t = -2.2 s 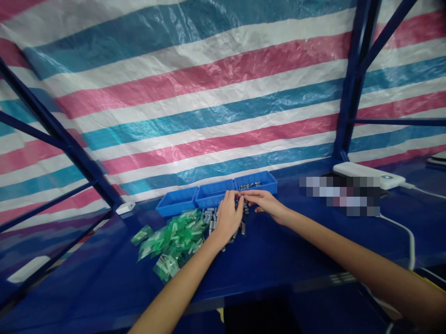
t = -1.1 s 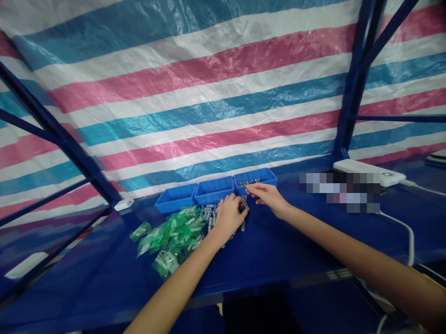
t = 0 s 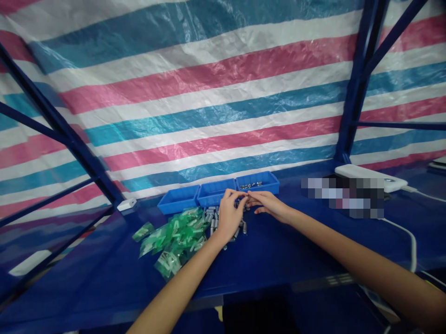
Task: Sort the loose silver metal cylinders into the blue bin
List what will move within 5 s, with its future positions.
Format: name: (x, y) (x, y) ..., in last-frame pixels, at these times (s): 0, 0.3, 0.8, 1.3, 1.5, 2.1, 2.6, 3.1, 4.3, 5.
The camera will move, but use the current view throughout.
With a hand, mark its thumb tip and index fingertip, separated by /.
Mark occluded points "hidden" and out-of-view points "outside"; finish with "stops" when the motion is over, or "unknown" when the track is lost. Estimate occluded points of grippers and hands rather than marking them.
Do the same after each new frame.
small silver metal cylinder: (247, 195) (246, 192) (247, 192) (247, 194) (250, 190) (253, 188) hidden hidden hidden hidden
small silver metal cylinder: hidden hidden hidden hidden hidden hidden (247, 195) (246, 193) (253, 189) hidden
left hand: (245, 197)/(248, 195) (243, 194)/(244, 194) (244, 195)/(245, 196) (247, 199)/(247, 196) (249, 209)/(247, 203) (250, 210)/(249, 210) (246, 199)/(248, 196) (244, 196)/(244, 196) (248, 209)/(248, 210) (244, 195)/(247, 194)
right hand: (248, 192)/(243, 196) (246, 193)/(242, 192) (247, 192)/(243, 194) (247, 194)/(246, 194) (250, 190)/(249, 191) (253, 189)/(253, 190) (248, 192)/(245, 194) (247, 193)/(244, 193) (253, 189)/(253, 191) (247, 192)/(241, 196)

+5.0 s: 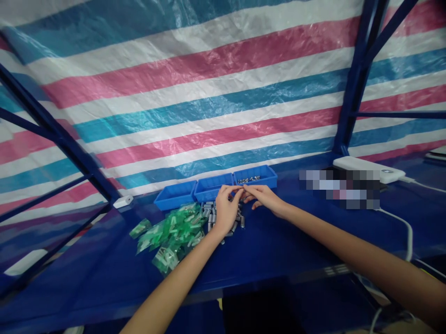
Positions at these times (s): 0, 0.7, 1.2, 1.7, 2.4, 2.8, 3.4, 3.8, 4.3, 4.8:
small silver metal cylinder: hidden hidden hidden hidden hidden hidden (241, 203) (243, 202) (241, 191) (241, 191)
left hand: (241, 190)/(244, 189) (243, 189)/(243, 189) (245, 202)/(244, 200) (244, 206)/(241, 206) (245, 201)/(244, 205) (241, 196)/(239, 202) (237, 189)/(239, 198) stops
right hand: (244, 186)/(238, 191) (243, 186)/(242, 191) (248, 184)/(248, 186) (251, 182)/(249, 171) (250, 199)/(243, 195) (245, 206)/(241, 201) (246, 206)/(241, 204) (247, 205)/(241, 205) (244, 195)/(242, 191) (242, 194)/(243, 187)

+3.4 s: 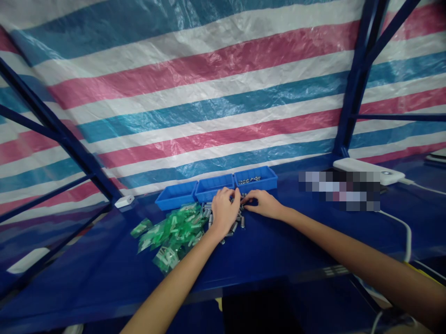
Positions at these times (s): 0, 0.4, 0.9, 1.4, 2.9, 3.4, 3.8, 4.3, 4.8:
small silver metal cylinder: (242, 203) (243, 202) (241, 192) (241, 191) (240, 194) (240, 192) (251, 180) hidden hidden
left hand: (237, 190)/(239, 199) (238, 192)/(239, 201) (240, 192)/(241, 202) (240, 190)/(243, 200) (240, 190)/(239, 201) (238, 189)/(241, 199) (243, 202)/(242, 201) (243, 207)/(241, 205) (245, 206)/(246, 208)
right hand: (246, 207)/(241, 205) (247, 206)/(241, 206) (245, 195)/(242, 192) (242, 195)/(243, 188) (242, 199)/(242, 200) (242, 194)/(240, 194) (251, 181)/(251, 184) (249, 195)/(242, 191) (247, 203)/(240, 199)

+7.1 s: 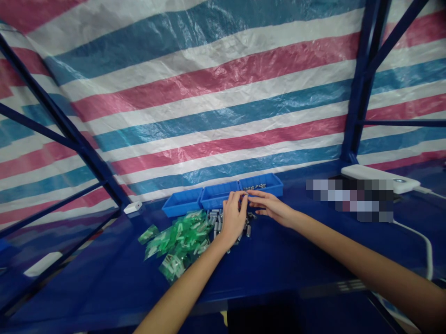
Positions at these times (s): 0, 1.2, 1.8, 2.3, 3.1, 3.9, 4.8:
small silver metal cylinder: hidden hidden hidden (254, 214) (249, 198) (247, 200) (258, 187)
left hand: (246, 197)/(249, 196) (253, 213)/(250, 209) (252, 215)/(251, 213) (249, 214)/(250, 214) (249, 200)/(250, 204) (247, 199)/(246, 206) (252, 214)/(252, 212)
right hand: (249, 198)/(244, 192) (254, 191)/(252, 194) (258, 188)/(255, 181) (256, 218)/(254, 213) (251, 198)/(249, 192) (248, 206)/(247, 199) (258, 187)/(257, 191)

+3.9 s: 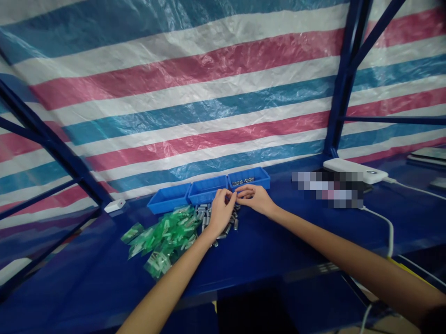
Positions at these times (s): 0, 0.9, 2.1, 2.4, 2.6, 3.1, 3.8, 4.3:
small silver metal cylinder: (235, 194) (246, 182) hidden hidden hidden hidden hidden hidden
left hand: (235, 193)/(234, 200) (240, 208)/(240, 206) (237, 194)/(238, 194) (234, 190)/(235, 190) (233, 191)/(235, 190) (242, 198)/(240, 199) (245, 209)/(244, 210) (244, 203)/(244, 203)
right hand: (235, 200)/(235, 193) (246, 181)/(245, 185) (238, 191)/(231, 190) (236, 191)/(232, 185) (236, 193)/(232, 185) (238, 187)/(236, 190) (242, 187)/(244, 188) (241, 188)/(238, 184)

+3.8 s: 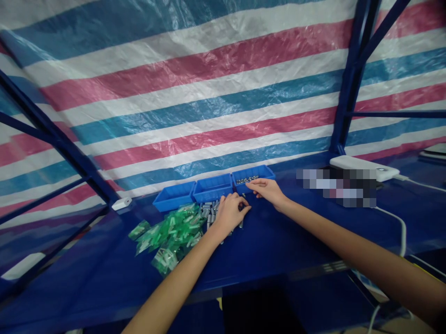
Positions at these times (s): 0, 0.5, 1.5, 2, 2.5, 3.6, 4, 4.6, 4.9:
small silver metal cylinder: hidden (248, 200) (243, 191) hidden hidden hidden hidden hidden hidden
left hand: (250, 207)/(248, 208) (248, 200)/(248, 201) (243, 195)/(243, 195) (239, 199)/(241, 199) (241, 202)/(242, 202) (241, 202)/(242, 203) (240, 200)/(241, 202) (239, 193)/(240, 203) (237, 191)/(241, 201)
right hand: (246, 185)/(248, 185) (245, 186)/(242, 182) (242, 186)/(242, 187) (248, 192)/(242, 189) (247, 201)/(240, 199) (248, 205)/(240, 201) (250, 204)/(238, 199) (242, 199)/(238, 187) (240, 195)/(238, 187)

